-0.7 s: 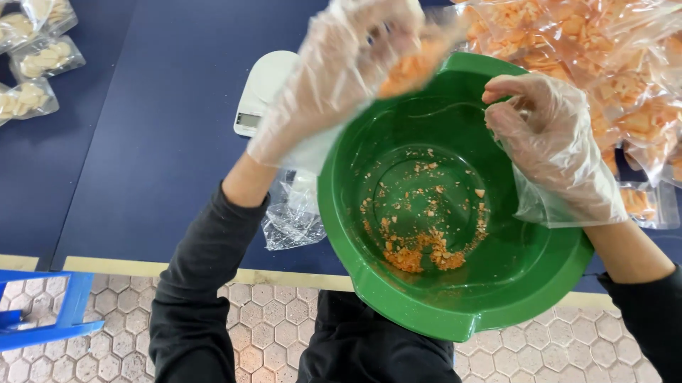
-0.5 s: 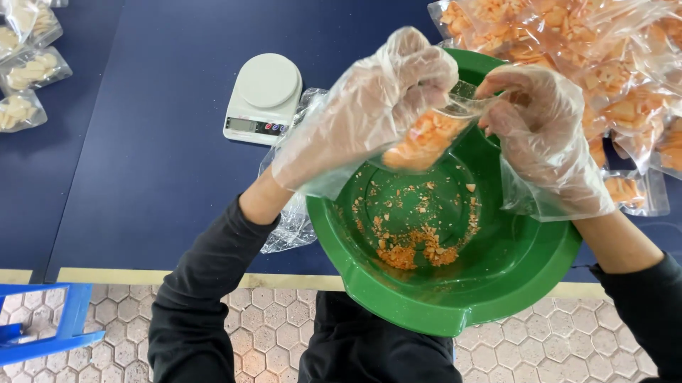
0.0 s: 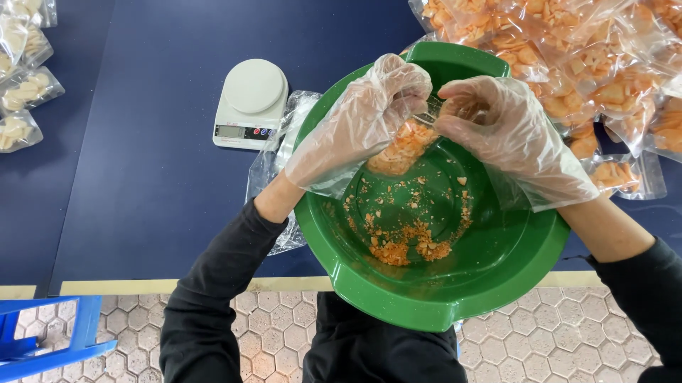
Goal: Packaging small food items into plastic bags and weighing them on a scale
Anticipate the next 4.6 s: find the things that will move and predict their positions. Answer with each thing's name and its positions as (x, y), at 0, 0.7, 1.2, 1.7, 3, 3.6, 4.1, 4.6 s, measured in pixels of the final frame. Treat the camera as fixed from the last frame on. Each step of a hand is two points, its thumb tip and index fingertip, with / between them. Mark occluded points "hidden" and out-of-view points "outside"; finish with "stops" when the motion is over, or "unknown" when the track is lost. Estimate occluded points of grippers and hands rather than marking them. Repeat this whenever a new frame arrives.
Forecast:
clear plastic bag of orange chips: (405, 140) (415, 111) (418, 135) (419, 143) (427, 158) (430, 161) (417, 115) (416, 121)
left hand: (416, 96)/(421, 102) (427, 149)/(397, 73) (411, 125)/(419, 81) (387, 117)/(417, 99) (417, 128)/(401, 135) (412, 145)/(423, 126) (420, 127)/(403, 105) (422, 126)/(402, 114)
right hand: (436, 120)/(439, 106) (438, 112)/(443, 113) (429, 124)/(435, 146) (453, 101)/(442, 130) (476, 82)/(450, 107) (469, 85)/(446, 107) (457, 106)/(442, 115) (450, 122)/(435, 128)

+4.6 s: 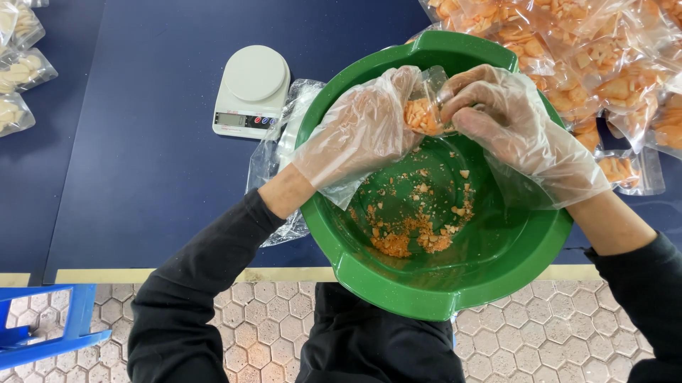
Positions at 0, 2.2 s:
left hand: (431, 116)/(411, 103) (398, 81)/(411, 77)
right hand: (460, 112)/(444, 118) (428, 132)/(433, 129)

